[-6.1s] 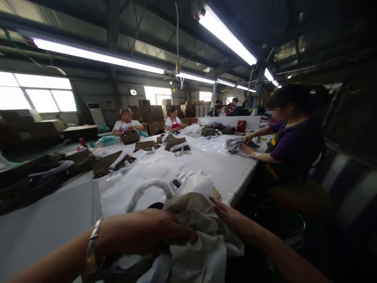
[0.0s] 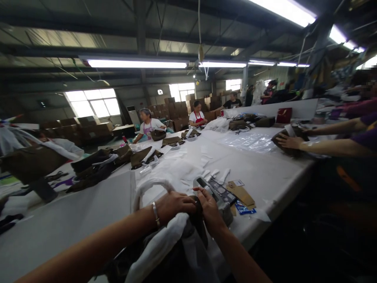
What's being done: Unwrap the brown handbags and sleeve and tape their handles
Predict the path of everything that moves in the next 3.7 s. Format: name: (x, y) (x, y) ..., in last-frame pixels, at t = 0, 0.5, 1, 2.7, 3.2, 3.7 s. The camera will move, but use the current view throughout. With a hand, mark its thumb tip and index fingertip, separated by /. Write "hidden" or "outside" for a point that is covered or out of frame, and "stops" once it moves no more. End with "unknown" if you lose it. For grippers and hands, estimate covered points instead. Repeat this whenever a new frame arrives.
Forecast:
brown handbag with white-sleeved handles: (165, 245) (160, 243) (160, 258) (161, 245) hidden hidden
left hand: (189, 208)/(194, 213) (102, 267)/(104, 280) (145, 250)/(152, 235) (134, 204)/(138, 224) unknown
right hand: (197, 190)/(195, 189) (200, 185)/(198, 184) (190, 223)/(182, 215) (202, 196)/(194, 201) (197, 212)/(194, 203) (182, 226)/(181, 218)

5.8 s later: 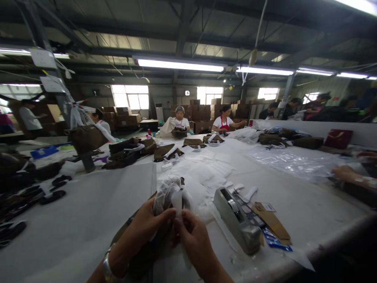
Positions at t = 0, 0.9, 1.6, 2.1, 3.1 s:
brown handbag with white-sleeved handles: (150, 240) (164, 251) (166, 245) (175, 239) (163, 244)
white serrated plastic handle tie: (178, 206) (183, 205) (189, 202) (180, 191) (173, 187)
left hand: (177, 206)/(174, 207) (176, 198)/(175, 203) (179, 185)/(179, 185) (176, 192)/(179, 184) (167, 171)/(165, 161)
right hand: (175, 220)/(172, 222) (189, 208)/(185, 226) (198, 218)/(188, 201) (182, 195)/(181, 211) (189, 210)/(180, 208)

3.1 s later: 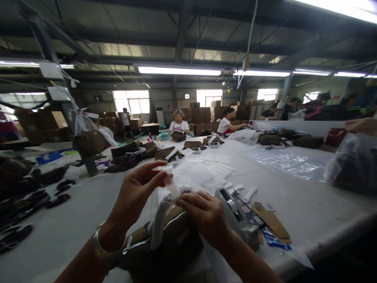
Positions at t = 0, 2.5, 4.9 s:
brown handbag with white-sleeved handles: (165, 244) (161, 236) (168, 244)
white serrated plastic handle tie: (173, 189) (184, 213) (184, 213)
right hand: (186, 207)/(177, 205) (268, 208)/(272, 215) (175, 228)/(168, 224)

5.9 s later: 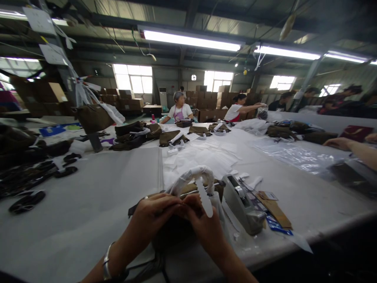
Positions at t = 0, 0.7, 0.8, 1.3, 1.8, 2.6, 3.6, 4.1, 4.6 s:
brown handbag with white-sleeved handles: (177, 224) (181, 223) (181, 223) (180, 223) (180, 222) (176, 236) hidden hidden (229, 159)
left hand: (177, 207)/(183, 206) (177, 208)/(179, 211) (178, 208)/(179, 211) (177, 207)/(178, 209) (179, 206)/(180, 208) (160, 188)/(172, 193) unknown
right hand: (184, 205)/(184, 205) (185, 207)/(186, 206) (185, 206)/(186, 206) (184, 206)/(185, 205) (183, 206)/(182, 204) (200, 231)/(208, 207) (207, 217)/(216, 198) unknown

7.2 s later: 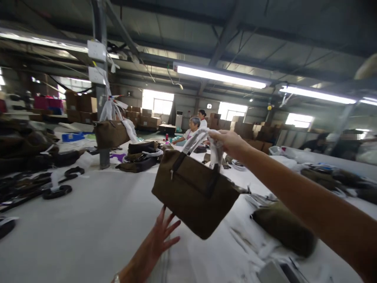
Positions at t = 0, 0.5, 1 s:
left hand: (159, 212)/(166, 206) (114, 248)/(129, 234) unknown
right hand: (207, 132)/(209, 137) (261, 276)/(239, 247) unknown

